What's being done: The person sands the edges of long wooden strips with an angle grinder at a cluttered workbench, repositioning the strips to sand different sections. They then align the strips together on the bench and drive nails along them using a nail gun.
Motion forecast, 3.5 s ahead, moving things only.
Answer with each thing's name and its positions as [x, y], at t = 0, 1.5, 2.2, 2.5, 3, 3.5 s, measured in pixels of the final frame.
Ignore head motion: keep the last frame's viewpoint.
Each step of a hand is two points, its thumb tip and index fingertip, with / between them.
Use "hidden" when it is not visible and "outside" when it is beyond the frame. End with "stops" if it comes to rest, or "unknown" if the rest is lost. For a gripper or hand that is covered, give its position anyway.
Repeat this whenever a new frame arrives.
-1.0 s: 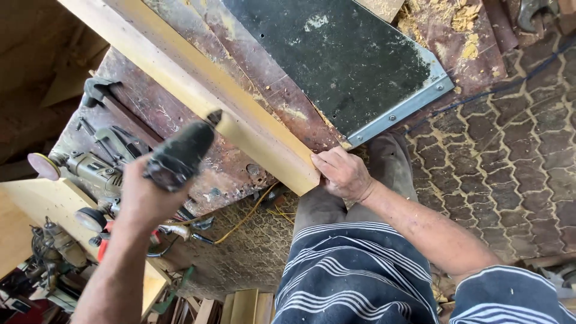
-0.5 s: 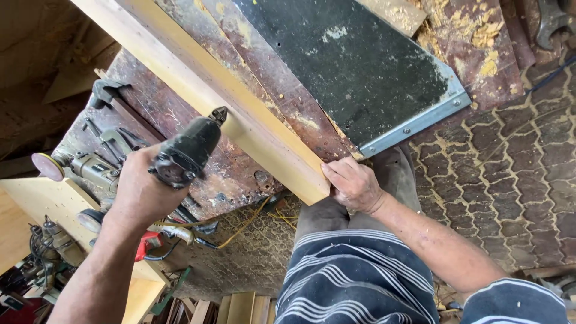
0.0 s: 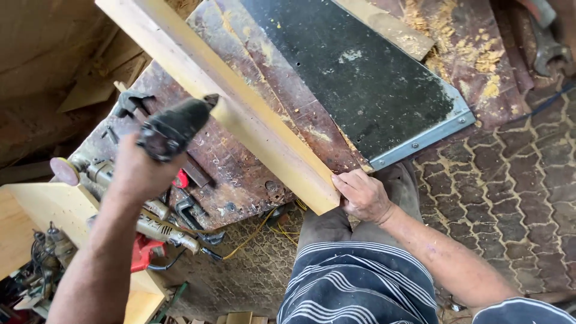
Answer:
black nail gun: [175, 129] [146, 118] [150, 121] [160, 122] [106, 82] [109, 82]
long joined wooden strips: [219, 99] [247, 109] [244, 113] [245, 110] [249, 112] [252, 109]
left hand: [179, 157]/[181, 143] [153, 145]/[153, 130] [158, 150]/[155, 141] [161, 151]/[162, 137] [115, 116]/[112, 101] [113, 117]/[112, 105]
right hand: [343, 193]/[334, 176] [366, 198]/[368, 178] [362, 200]/[367, 176] [362, 200]/[367, 174] [361, 201]/[367, 175] [367, 200]/[368, 174]

